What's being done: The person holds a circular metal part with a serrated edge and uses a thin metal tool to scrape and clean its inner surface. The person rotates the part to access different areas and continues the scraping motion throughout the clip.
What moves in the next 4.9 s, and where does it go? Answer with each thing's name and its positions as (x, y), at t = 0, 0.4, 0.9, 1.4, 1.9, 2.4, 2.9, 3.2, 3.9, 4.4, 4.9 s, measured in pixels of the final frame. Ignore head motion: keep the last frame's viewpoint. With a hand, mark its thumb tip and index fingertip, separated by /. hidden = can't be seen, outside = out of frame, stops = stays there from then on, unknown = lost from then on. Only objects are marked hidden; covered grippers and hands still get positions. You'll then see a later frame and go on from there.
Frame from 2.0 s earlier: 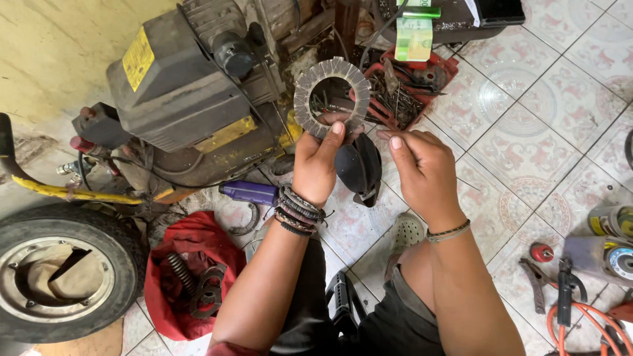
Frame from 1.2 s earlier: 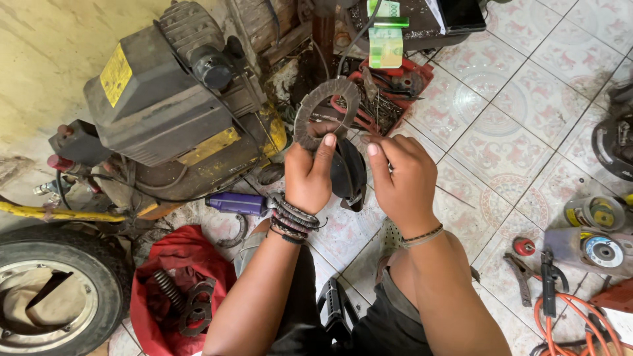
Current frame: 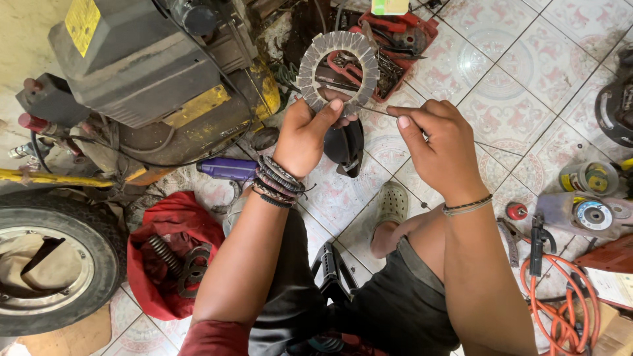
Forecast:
serrated metal clutch ring: (338, 74) (352, 81) (305, 54) (311, 55) (308, 56) (332, 64) (290, 49) (334, 60) (341, 60) (333, 60) (330, 60)
thin hacksaw blade: (415, 123) (423, 130) (448, 127) (397, 122) (391, 124) (391, 121) (398, 128) (424, 118) (404, 136) (400, 139) (403, 143)
left hand: (341, 97)/(354, 96) (354, 103)/(369, 100) (309, 87)/(324, 81) (324, 80)/(337, 69) (321, 82)/(332, 70) (333, 88)/(342, 76) (304, 79)/(316, 67) (335, 85)/(343, 76) (339, 89)/(350, 88) (337, 85)/(349, 83) (335, 83)/(346, 79)
right hand: (404, 117)/(390, 112) (402, 120)/(390, 115) (431, 114)/(418, 109) (383, 106)/(363, 105) (377, 102)/(359, 108) (381, 101)/(364, 108) (387, 113)/(370, 119) (421, 111)/(406, 87) (391, 122)/(381, 104) (387, 124)/(379, 103) (388, 129)/(379, 104)

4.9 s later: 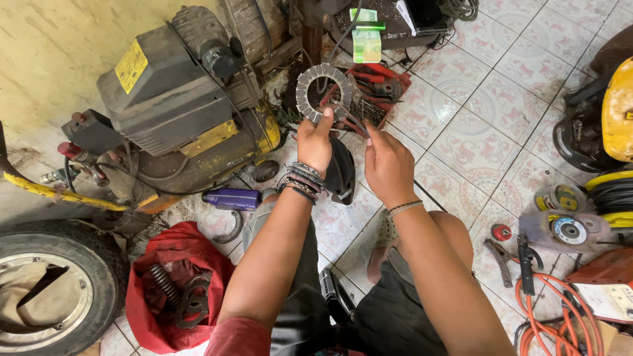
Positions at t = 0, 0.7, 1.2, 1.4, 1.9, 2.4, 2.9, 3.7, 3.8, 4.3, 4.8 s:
serrated metal clutch ring: (324, 94) (335, 99) (302, 89) (315, 91) (348, 102) (363, 109) (381, 109) (364, 89) (362, 93) stops
thin hacksaw blade: (386, 152) (384, 147) (395, 158) (402, 163) (398, 112) (416, 135) (402, 136) (395, 131) (394, 131) (393, 137) (390, 140)
left hand: (329, 111)/(337, 108) (340, 117)/(346, 118) (309, 109)/(316, 108) (317, 110)/(326, 110) (347, 119)/(355, 116) (359, 123)/(359, 131) (361, 120)/(369, 120) (347, 103)/(355, 104) (346, 107)/(353, 109) (343, 111)/(344, 116) (338, 107)/(343, 109)
right hand: (372, 142)/(364, 123) (374, 143)/(364, 122) (383, 150)/(372, 132) (389, 150)/(379, 136) (394, 102)/(380, 89) (410, 119)/(397, 115) (398, 117)/(387, 125) (386, 117)/(386, 126) (387, 118)/(382, 115) (380, 123)/(380, 130) (378, 125)/(377, 132)

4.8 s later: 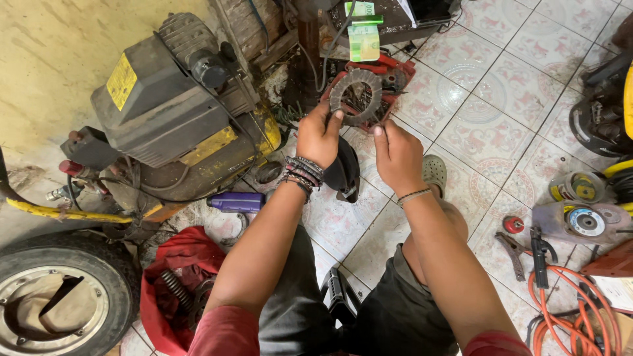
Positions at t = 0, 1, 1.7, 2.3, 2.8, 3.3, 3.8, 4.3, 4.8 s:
serrated metal clutch ring: (356, 97) (357, 97) (354, 97) (355, 95) (346, 90) (339, 93) (323, 98) (323, 96) (331, 94)
thin hacksaw blade: (392, 143) (387, 149) (389, 145) (395, 140) (391, 140) (379, 139) (376, 136) (371, 137) (381, 142)
left hand: (335, 111)/(341, 113) (340, 107)/(341, 106) (336, 108)/(341, 113) (336, 109)/(343, 112) (331, 106)/(339, 110) (324, 106)/(333, 106) (310, 107)/(321, 105) (311, 107)/(319, 103) (318, 107)/(326, 104)
right hand: (378, 129)/(377, 135) (372, 133)/(376, 149) (379, 127)/(366, 130) (393, 122)/(367, 132) (383, 123)/(368, 126) (368, 123)/(353, 136) (367, 120)/(352, 123) (360, 122)/(352, 130) (370, 130)/(363, 132)

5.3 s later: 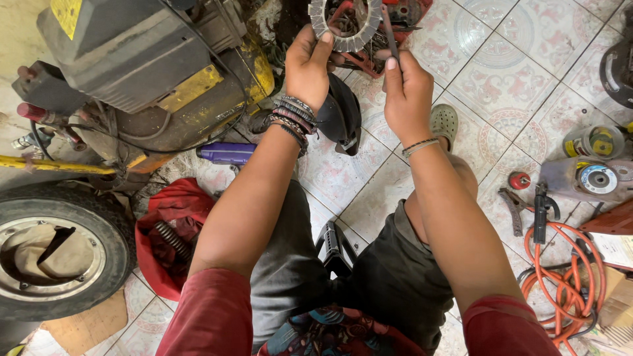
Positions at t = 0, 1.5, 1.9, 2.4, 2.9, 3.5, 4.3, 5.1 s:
serrated metal clutch ring: (345, 17) (286, 4) (286, 3) (316, 8) (306, 5) (313, 7) (290, 13) (198, 33)
thin hacksaw blade: (401, 77) (367, 73) (360, 88) (383, 81) (376, 80) (377, 78) (361, 75) (273, 108)
left hand: (329, 35)/(338, 35) (305, 21)/(316, 58) (304, 26)/(311, 25) (331, 38)/(337, 38) (324, 23)/(333, 20) (330, 25)/(337, 22) (307, 26)/(318, 25) (219, 48)/(229, 45)
right hand: (390, 59)/(377, 59) (354, 65)/(354, 19) (349, 75)/(337, 38) (377, 69)/(367, 34) (368, 70)/(352, 32) (371, 67)/(355, 29) (355, 67)/(332, 27) (262, 95)/(222, 60)

